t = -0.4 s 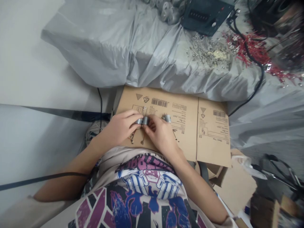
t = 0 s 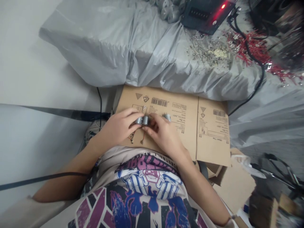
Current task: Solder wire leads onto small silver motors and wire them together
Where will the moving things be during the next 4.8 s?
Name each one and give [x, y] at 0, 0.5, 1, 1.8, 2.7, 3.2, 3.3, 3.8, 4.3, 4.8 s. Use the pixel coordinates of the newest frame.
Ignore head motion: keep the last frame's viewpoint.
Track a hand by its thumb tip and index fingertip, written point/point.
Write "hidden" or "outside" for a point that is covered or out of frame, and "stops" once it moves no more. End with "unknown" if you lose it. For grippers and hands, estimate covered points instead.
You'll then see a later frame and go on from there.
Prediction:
small silver motor with wire leads: [139, 120] [140, 121] [140, 120] [139, 117] [135, 110] stops
small silver motor with wire leads: [146, 120] [146, 120] [148, 121] [146, 118] [140, 111] [142, 110] stops
small silver motor with wire leads: [167, 117] [166, 118] [154, 120] [152, 119] [147, 112] [148, 113] [148, 113] [151, 111] [149, 113] [149, 109]
red wire lead with metal terminal: hidden hidden hidden hidden [117, 125] [117, 125] [117, 125] [122, 122] [128, 125] [132, 120]
left hand: [139, 123]/[144, 116] [144, 124]/[148, 116] [144, 123]/[149, 116] [138, 117]/[144, 113] [106, 118]/[111, 117] [113, 118]/[111, 118] [113, 119]/[111, 119] [120, 114]/[115, 116] [131, 119]/[125, 120] [135, 112]/[130, 114]
right hand: [147, 126]/[148, 116] [169, 124]/[162, 115] [156, 124]/[150, 117] [156, 123]/[150, 116] [145, 113]/[139, 108] [141, 111]/[136, 107] [141, 111]/[136, 108] [144, 108]/[138, 104] [142, 111]/[136, 111] [142, 123]/[138, 126]

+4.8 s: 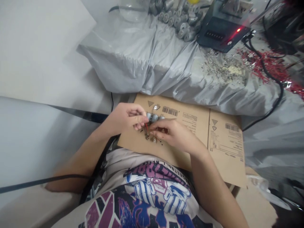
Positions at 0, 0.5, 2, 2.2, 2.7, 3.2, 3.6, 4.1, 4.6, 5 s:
red wire lead with metal terminal: [146, 127] [133, 136] [135, 131] [134, 133] [139, 126] [138, 125] [133, 128] [140, 125] stops
left hand: [149, 120]/[143, 121] [135, 129]/[128, 131] [134, 126]/[136, 124] [135, 129]/[135, 127] [138, 125]/[133, 122] [137, 125]/[131, 120] [131, 124]/[126, 121] [140, 116]/[136, 115] [145, 115]/[143, 115] [148, 113]/[146, 113]
right hand: [154, 131]/[150, 134] [148, 129]/[143, 133] [150, 128]/[142, 128] [150, 127]/[143, 128] [150, 127]/[143, 129] [151, 127]/[143, 129] [150, 127]/[143, 129] [150, 128]/[143, 130] [150, 129]/[143, 132] [149, 129]/[143, 133]

